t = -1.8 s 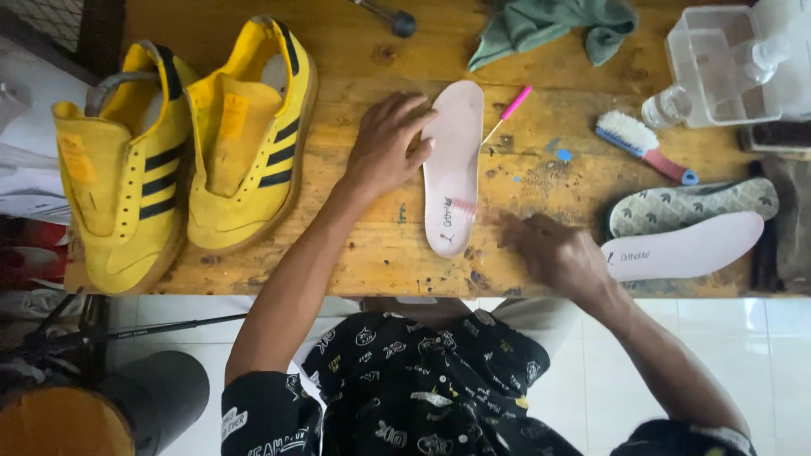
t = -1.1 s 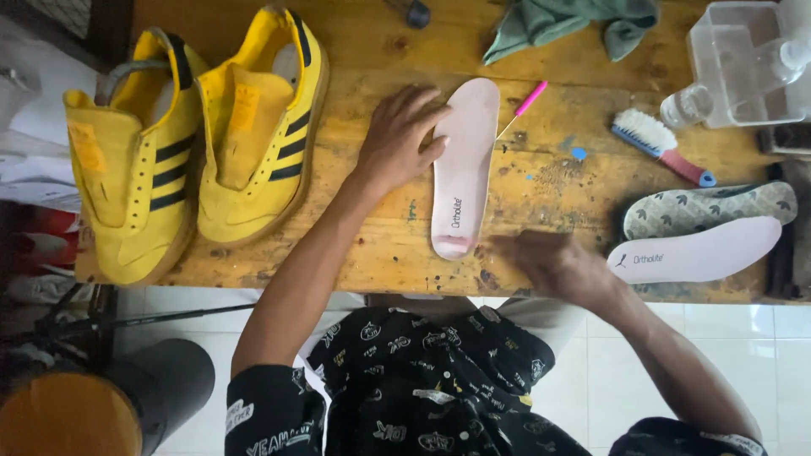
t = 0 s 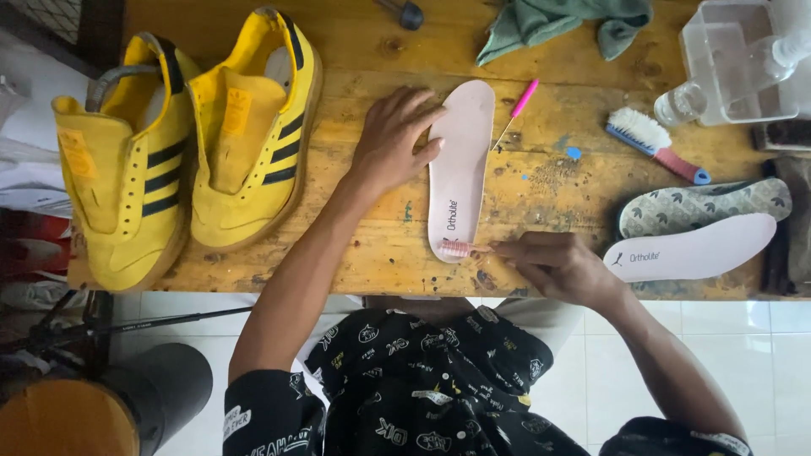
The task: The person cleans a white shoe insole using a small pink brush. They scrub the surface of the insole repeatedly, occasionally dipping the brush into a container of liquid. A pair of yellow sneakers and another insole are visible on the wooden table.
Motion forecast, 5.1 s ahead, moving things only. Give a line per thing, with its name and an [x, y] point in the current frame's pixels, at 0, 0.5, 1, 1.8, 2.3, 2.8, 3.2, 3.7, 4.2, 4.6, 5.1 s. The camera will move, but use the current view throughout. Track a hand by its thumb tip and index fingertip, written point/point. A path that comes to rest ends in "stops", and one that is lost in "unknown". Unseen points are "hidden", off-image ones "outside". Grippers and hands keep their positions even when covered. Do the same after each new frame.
small pink toothbrush: [485, 248] [485, 247] [507, 198] [474, 213] [471, 231] [485, 201] [475, 207] [473, 192] [473, 195] [487, 208] [495, 193]
right hand: [506, 257]/[495, 263] [509, 259]/[494, 253] [529, 212]/[512, 198] [501, 214]/[469, 210] [495, 240]/[493, 248] [496, 212]/[499, 225] [498, 219]/[485, 210] [488, 200]/[477, 197] [494, 200]/[485, 204] [511, 205]/[492, 211] [521, 198]/[503, 200]

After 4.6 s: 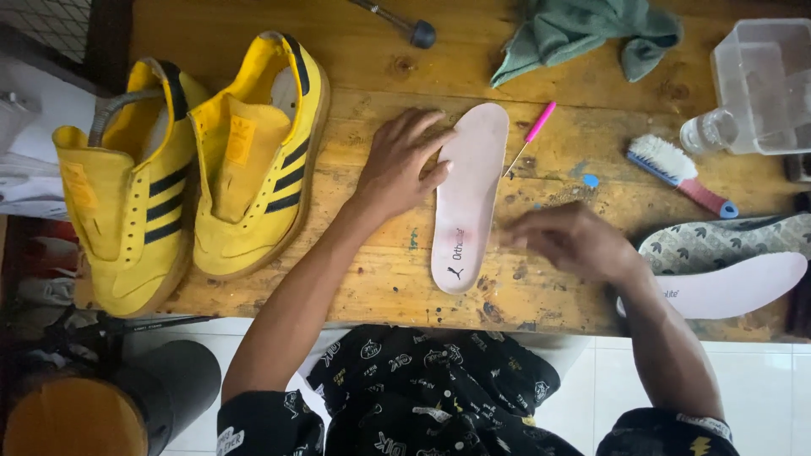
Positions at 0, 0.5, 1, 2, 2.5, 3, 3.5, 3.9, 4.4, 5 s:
pale pinkish-white Ortholite insole: [468, 198] [469, 197] [468, 196] [459, 202] [484, 229] [430, 255] [426, 282] [447, 282] stops
small pink toothbrush: [497, 238] [507, 222] [518, 206] [554, 150] [564, 148] [553, 152] [537, 164] [535, 165] [530, 168] [678, 229]
left hand: [448, 165]/[457, 132] [448, 164]/[457, 132] [446, 167]/[456, 134] [486, 178]/[496, 183] [469, 197]/[480, 195] [405, 245]/[411, 228] [404, 287]/[396, 288] [431, 249]/[417, 240] [434, 177]/[431, 176] [436, 179]/[434, 174]
right hand: [522, 237]/[502, 242] [533, 229]/[514, 231] [545, 213]/[537, 210] [569, 170]/[564, 155] [582, 168]/[577, 164] [572, 175]/[567, 159] [558, 180]/[551, 173] [555, 182]/[547, 171] [548, 186]/[543, 171] [685, 253]/[708, 239]

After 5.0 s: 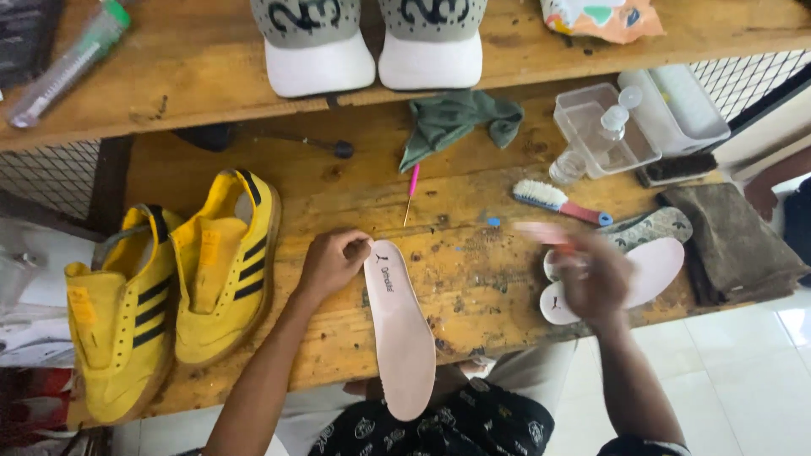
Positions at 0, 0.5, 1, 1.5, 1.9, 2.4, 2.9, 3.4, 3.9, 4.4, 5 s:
small pink toothbrush: [553, 237] [650, 154] [638, 148] [636, 147] [659, 212] [415, 251] [396, 233] [409, 247] [416, 271] [419, 250] [415, 264]
right hand: [565, 253]/[574, 238] [652, 162]/[659, 154] [643, 148]/[648, 145] [654, 164]/[651, 152] [663, 234]/[656, 233] [435, 265]/[423, 253] [418, 252]/[409, 244] [430, 257]/[421, 252] [430, 270]/[424, 267] [445, 251]/[432, 250] [430, 264]/[421, 274]

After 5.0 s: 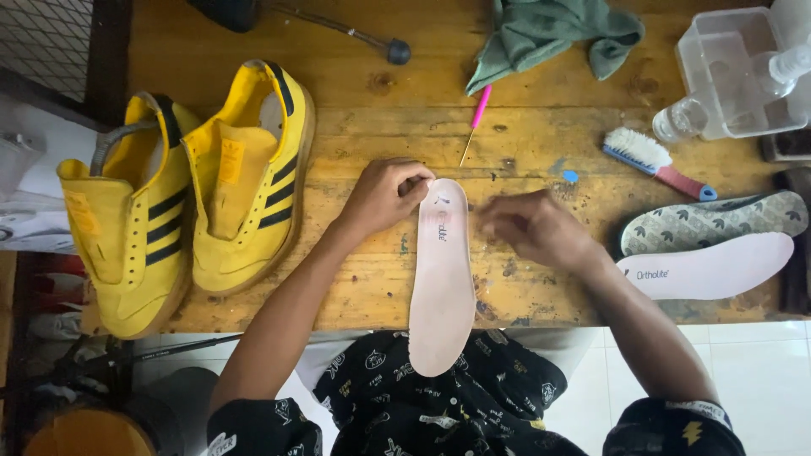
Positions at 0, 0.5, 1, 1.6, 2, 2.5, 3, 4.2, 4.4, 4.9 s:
small pink toothbrush: [471, 217] [486, 226] [477, 215] [483, 233] [485, 251] [479, 239] [475, 225] [463, 222] [458, 234] [462, 250]
right hand: [489, 220]/[476, 230] [504, 230]/[490, 232] [498, 217]/[483, 219] [494, 236]/[480, 239] [504, 246]/[489, 251] [494, 238]/[481, 244] [494, 222]/[477, 224] [483, 225]/[471, 226] [478, 237]/[461, 242] [487, 247]/[470, 254]

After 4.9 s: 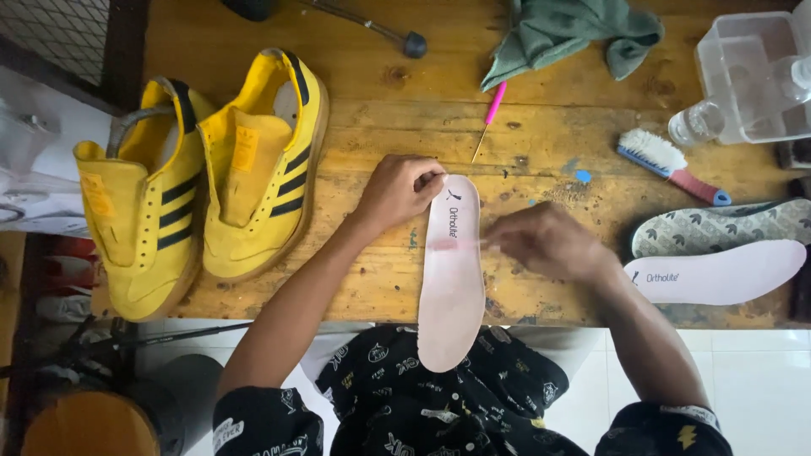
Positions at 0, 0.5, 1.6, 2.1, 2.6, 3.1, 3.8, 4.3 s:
small pink toothbrush: [473, 243] [495, 233] [494, 281] [492, 198] [480, 256] [476, 229] [486, 228] [755, 212]
right hand: [498, 241]/[481, 247] [521, 237]/[500, 240] [515, 268]/[495, 277] [513, 205]/[505, 204] [499, 249]/[477, 255] [494, 237]/[466, 232] [505, 233]/[489, 236] [752, 243]/[772, 232]

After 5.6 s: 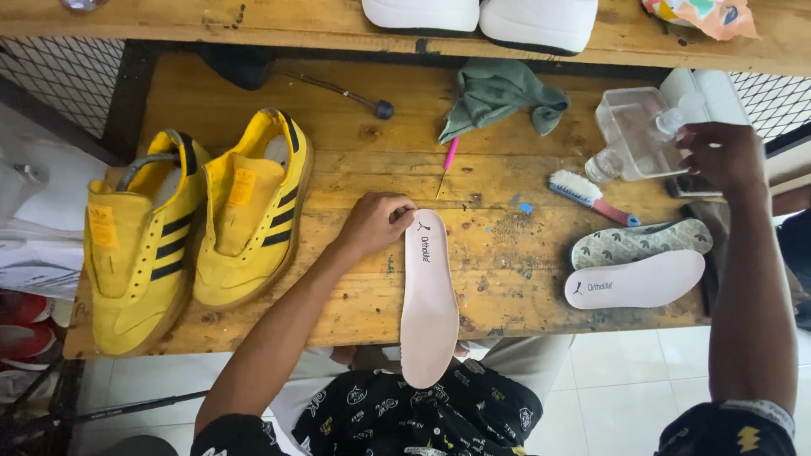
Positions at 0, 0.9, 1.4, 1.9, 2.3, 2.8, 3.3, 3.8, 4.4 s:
small pink toothbrush: [684, 139] [689, 193] [454, 261] [450, 290] [461, 269] [450, 268] [437, 268] [456, 232] [451, 262]
right hand: [688, 138]/[681, 134] [694, 229]/[690, 215] [470, 265]/[454, 261] [472, 286]/[449, 290] [486, 268]/[471, 263] [476, 265]/[455, 265] [456, 269]/[435, 270] [476, 236]/[465, 232] [465, 262]/[450, 265]

